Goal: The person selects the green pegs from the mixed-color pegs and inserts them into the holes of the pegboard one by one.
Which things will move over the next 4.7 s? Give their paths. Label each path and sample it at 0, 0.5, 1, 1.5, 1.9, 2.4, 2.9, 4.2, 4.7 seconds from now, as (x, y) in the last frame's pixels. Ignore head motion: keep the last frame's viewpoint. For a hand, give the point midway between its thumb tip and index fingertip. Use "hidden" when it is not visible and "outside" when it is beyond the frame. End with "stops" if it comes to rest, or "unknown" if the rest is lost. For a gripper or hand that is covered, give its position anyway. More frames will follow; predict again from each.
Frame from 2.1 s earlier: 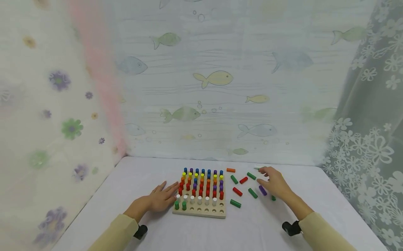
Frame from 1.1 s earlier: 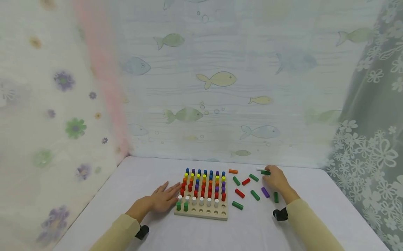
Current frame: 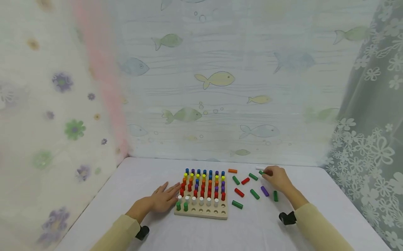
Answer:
green peg: (262, 172) (265, 175) (258, 177) (254, 181) (248, 184) (242, 187) (234, 191) (210, 200) (202, 204)
right hand: (261, 175) (260, 176) (255, 178) (250, 182) (245, 185) (238, 188) (230, 191) (206, 198) (199, 202)

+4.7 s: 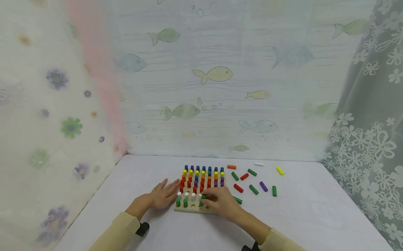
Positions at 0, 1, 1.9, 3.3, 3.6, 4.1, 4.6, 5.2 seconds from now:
green peg: (202, 200) (196, 206) stops
right hand: (199, 198) (192, 206) (190, 208) (200, 207) (210, 204) (225, 200) (238, 198) (253, 193)

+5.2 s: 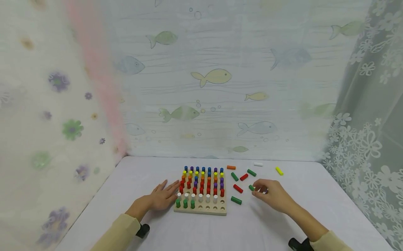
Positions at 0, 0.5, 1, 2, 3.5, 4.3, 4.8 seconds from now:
green peg: (273, 191) (273, 191) (273, 191) (275, 192) (263, 188) (249, 191) (239, 193)
right hand: (250, 190) (265, 185) (271, 185) (272, 188) (258, 185) (244, 188) (235, 190)

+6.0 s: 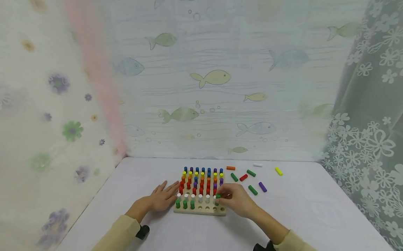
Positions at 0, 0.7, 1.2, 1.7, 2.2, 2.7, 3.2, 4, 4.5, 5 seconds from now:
green peg: (217, 200) (211, 209) (206, 210) (203, 212) stops
right hand: (214, 198) (208, 207) (202, 209) (200, 212) (199, 214) (200, 214) (217, 214) (245, 194) (254, 180) (254, 177)

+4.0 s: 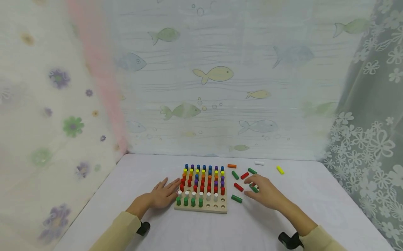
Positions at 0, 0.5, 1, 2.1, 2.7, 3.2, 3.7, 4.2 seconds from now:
right hand: (242, 188) (253, 175) (253, 172) (252, 173) (252, 173) (254, 172) (254, 172) (251, 174)

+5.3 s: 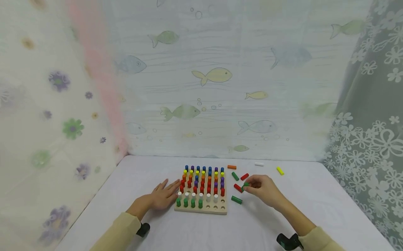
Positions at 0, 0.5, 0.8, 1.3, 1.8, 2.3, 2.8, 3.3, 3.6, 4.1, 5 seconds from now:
green peg: (245, 186) (234, 189) (226, 194) (217, 201) (213, 205) (211, 206) (210, 209) (210, 208) (209, 208) (211, 211) (211, 211)
right hand: (242, 187) (232, 190) (224, 194) (214, 200) (211, 205) (208, 206) (207, 209) (206, 210) (207, 210) (214, 214) (250, 202)

